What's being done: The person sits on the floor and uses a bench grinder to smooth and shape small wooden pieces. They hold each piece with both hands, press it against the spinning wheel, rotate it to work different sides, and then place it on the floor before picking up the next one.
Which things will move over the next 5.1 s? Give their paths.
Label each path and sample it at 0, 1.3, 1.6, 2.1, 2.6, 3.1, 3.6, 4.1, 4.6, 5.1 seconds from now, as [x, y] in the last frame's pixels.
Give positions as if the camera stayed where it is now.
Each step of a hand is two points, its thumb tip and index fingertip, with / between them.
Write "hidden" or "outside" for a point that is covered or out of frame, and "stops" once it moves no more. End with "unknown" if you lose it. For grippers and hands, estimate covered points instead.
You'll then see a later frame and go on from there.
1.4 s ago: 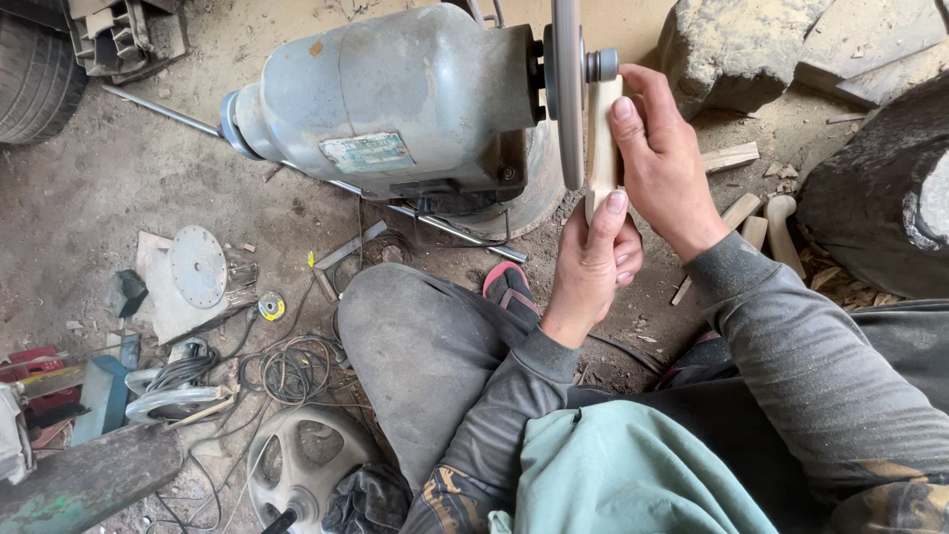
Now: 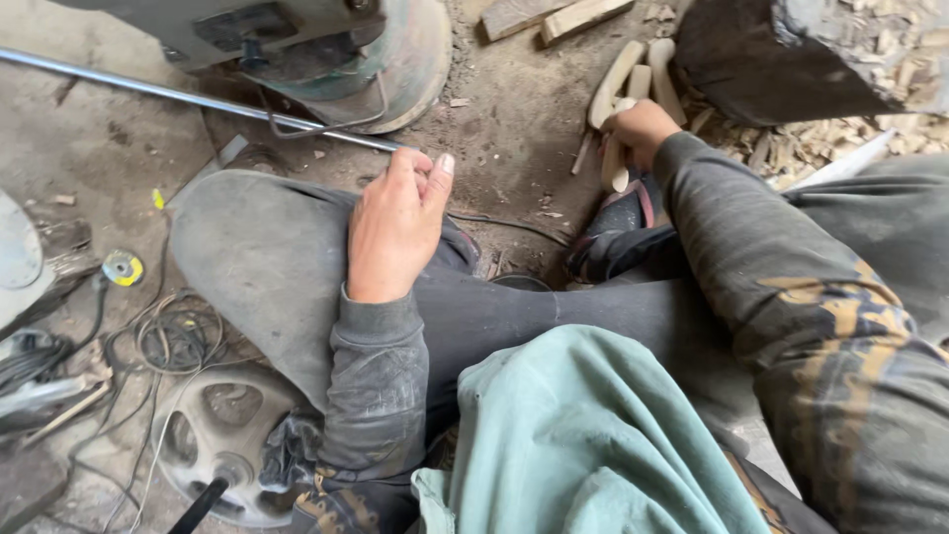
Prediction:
rough wooden block: [587, 15] [587, 15] [587, 15] [587, 15] [587, 15] [587, 15] [587, 15] [587, 15] outside outside
curved wooden handle: [614, 156] [524, 107] [561, 91] [526, 99] [550, 190] [550, 190] [538, 200] [583, 106] stops
curved wooden handle: [614, 82] [614, 82] [554, 37] [563, 49] [552, 141] stops
curved wooden handle: [638, 85] [638, 85] [587, 49] [608, 51] [590, 128] [590, 128] [590, 128] [580, 155] [603, 109] [603, 109]
curved wooden handle: [664, 80] [664, 80] [664, 80] [664, 80] [640, 57] [565, 84] stops
left hand: [453, 163]/[431, 172] [508, 171]/[480, 165] [514, 170]/[486, 165] [521, 176]/[492, 165] [531, 183]/[504, 171] [531, 187]/[502, 182] [540, 199]/[509, 190] [541, 202]/[511, 190] [532, 189]/[503, 184] [567, 175]/[534, 170]
right hand: [599, 120]/[599, 125] [564, 73]/[585, 44] [509, 69]/[526, 35] [507, 99]/[538, 50] [650, 73]/[653, 77] [584, 128]/[595, 111] [542, 200]/[533, 188] [587, 143]/[566, 131] [570, 8]/outside outside

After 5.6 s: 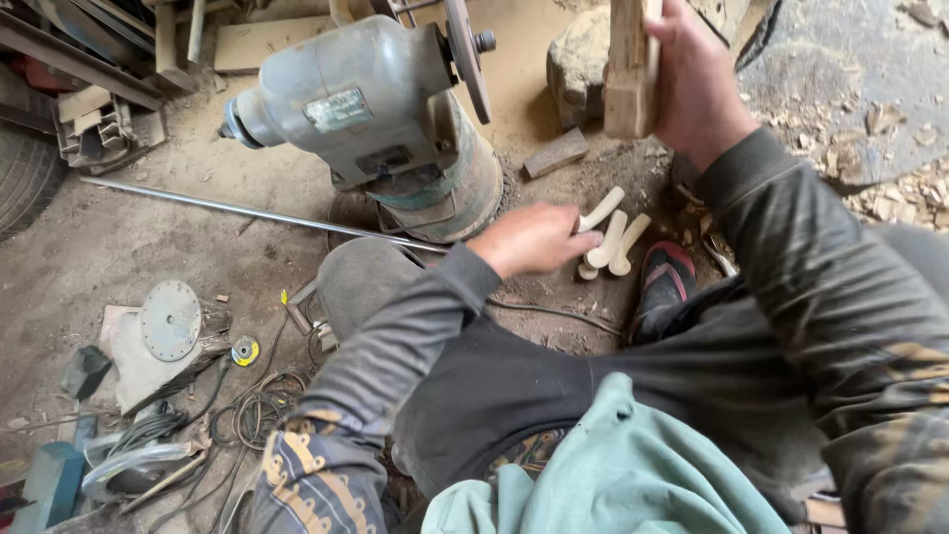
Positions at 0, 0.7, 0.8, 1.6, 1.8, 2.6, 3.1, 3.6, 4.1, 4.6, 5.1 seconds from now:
rough wooden block: [632, 62] outside outside outside outside [511, 2] outside [512, 11] outside outside outside
left hand: [595, 241]/[571, 233] [620, 139]/[595, 126] [605, 104]/[587, 94] [524, 84]/[566, 110] [528, 80]/[572, 98] [533, 57]/[561, 89] [523, 31]/[550, 70] [551, 64]/[571, 93] [538, 34]/[560, 82] outside/[548, 44] outside/[543, 48]
right hand: [660, 25]/outside outside outside outside outside outside outside outside outside outside outside

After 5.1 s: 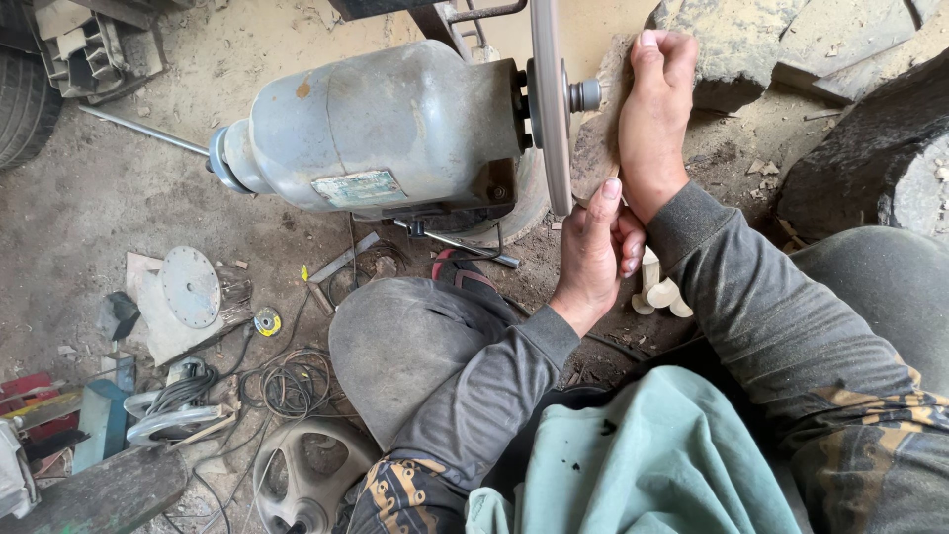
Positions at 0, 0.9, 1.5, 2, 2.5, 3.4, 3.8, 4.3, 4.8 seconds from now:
rough wooden block: [603, 126] [605, 190] [669, 222] [682, 210] [686, 179] [625, 126] [647, 148] [666, 196] [648, 209]
left hand: [609, 183]/[623, 238] [633, 248]/[647, 296] [671, 294]/[644, 265] [655, 272]/[621, 224] [688, 225]/[696, 220] [637, 164]/[647, 179] [632, 176]/[648, 177] [627, 195]/[643, 218] [642, 196]/[675, 201]
right hand: [650, 40]/[642, 46] [601, 107]/[606, 111] [755, 165]/[693, 135] [729, 162]/[731, 150] [748, 78]/[723, 95] [668, 26]/[652, 45] [736, 64]/[717, 80] [734, 165]/[735, 199] [712, 202]/[736, 239]

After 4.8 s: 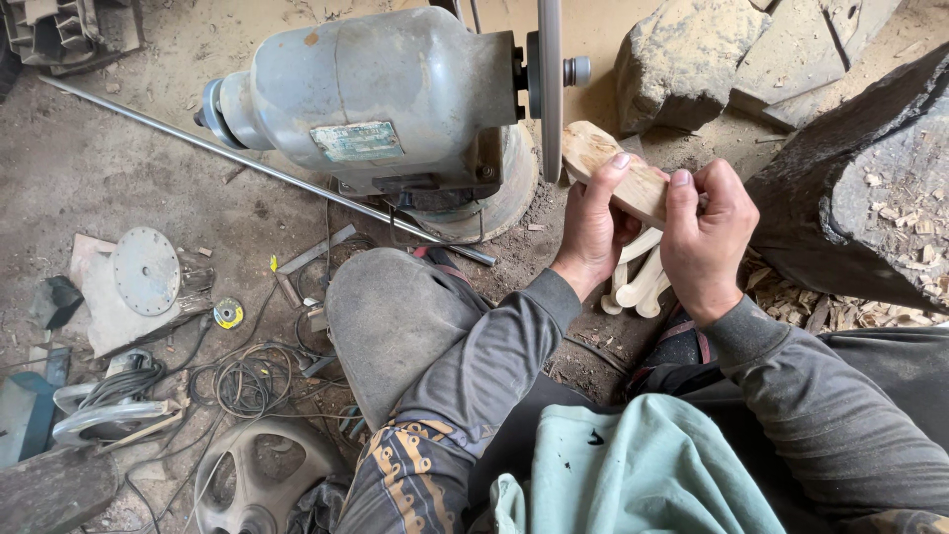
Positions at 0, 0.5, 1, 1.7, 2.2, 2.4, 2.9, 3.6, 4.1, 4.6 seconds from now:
rough wooden block: [626, 175] [627, 164] [628, 145] [620, 166] [631, 146] [665, 165] [668, 153] [614, 140] [605, 128] [593, 128]
left hand: [621, 156]/[649, 169] [629, 159]/[642, 171] [642, 150]/[648, 144] [619, 159]/[631, 168] [647, 149]/[651, 135] [667, 191]/[661, 142] [640, 228]/[633, 205] [607, 211]/[598, 206] [599, 197]/[589, 202] [594, 186]/[594, 192]
right hand: [681, 171]/[702, 205] [689, 145]/[704, 176] [679, 99]/[694, 130] [683, 160]/[699, 188] [671, 92]/[684, 123] [696, 94]/[704, 112] [742, 101]/[673, 100] [680, 61]/[624, 91] [662, 58]/[621, 79] [636, 48]/[609, 80]

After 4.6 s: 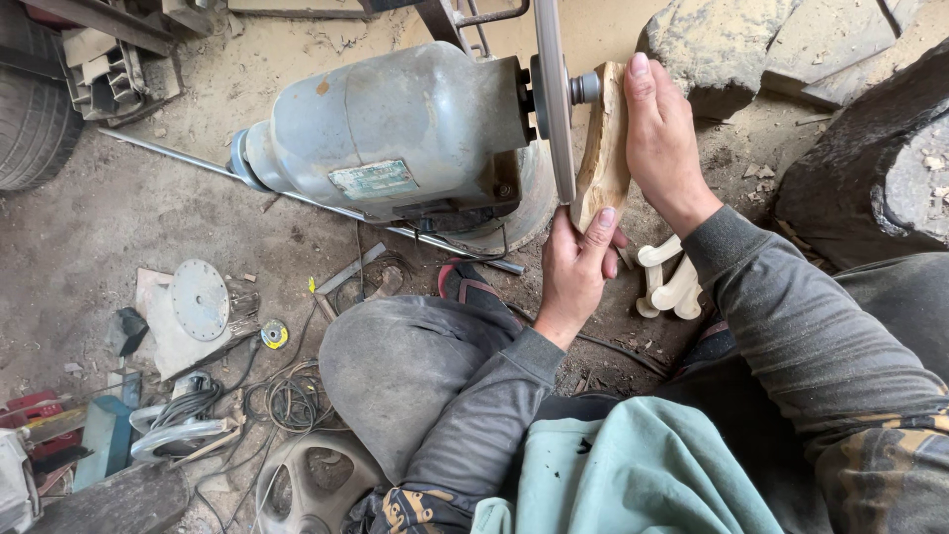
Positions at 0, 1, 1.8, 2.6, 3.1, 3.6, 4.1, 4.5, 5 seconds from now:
rough wooden block: [602, 148] [599, 149] [597, 150] [593, 152] [592, 155] [590, 157] [589, 165] [588, 172] [586, 182]
left hand: [606, 211]/[608, 211] [598, 206]/[605, 214] [596, 211]/[604, 217] [591, 214]/[600, 222] [590, 216]/[598, 222] [589, 220]/[597, 227] [588, 226]/[596, 228] [586, 233]/[594, 238] [584, 245]/[594, 246]
right hand: [643, 63]/[618, 94] [639, 61]/[619, 100] [642, 63]/[615, 99] [636, 66]/[615, 105] [636, 68]/[613, 107] [635, 71]/[609, 102] [631, 80]/[610, 111] [629, 87]/[609, 126] [622, 102]/[608, 142]

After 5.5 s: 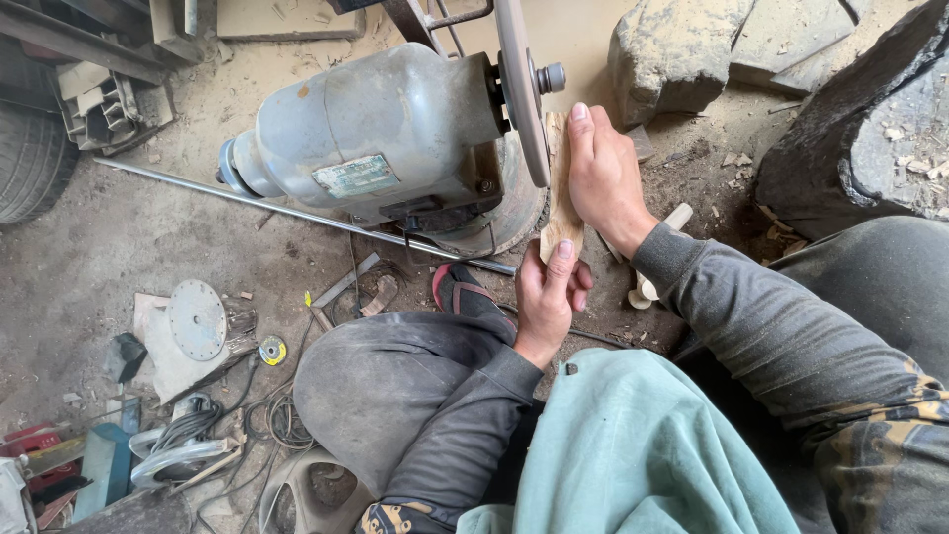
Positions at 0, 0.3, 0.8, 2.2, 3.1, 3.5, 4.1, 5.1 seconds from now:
rough wooden block: [562, 187] [565, 202] [608, 251] [590, 138] [582, 136] [577, 137] [575, 140] [571, 143]
left hand: [564, 243]/[574, 247] [568, 258]/[577, 261] [625, 313]/[609, 301] [588, 203]/[586, 209] [580, 199]/[583, 206] [578, 199]/[581, 208] [576, 200]/[580, 210] [571, 202]/[576, 214]
right hand: [582, 107]/[579, 142] [578, 122]/[578, 152] [648, 173]/[606, 193] [633, 69]/[605, 98] [620, 64]/[600, 99] [616, 65]/[598, 103] [611, 66]/[595, 107] [608, 69]/[589, 108]

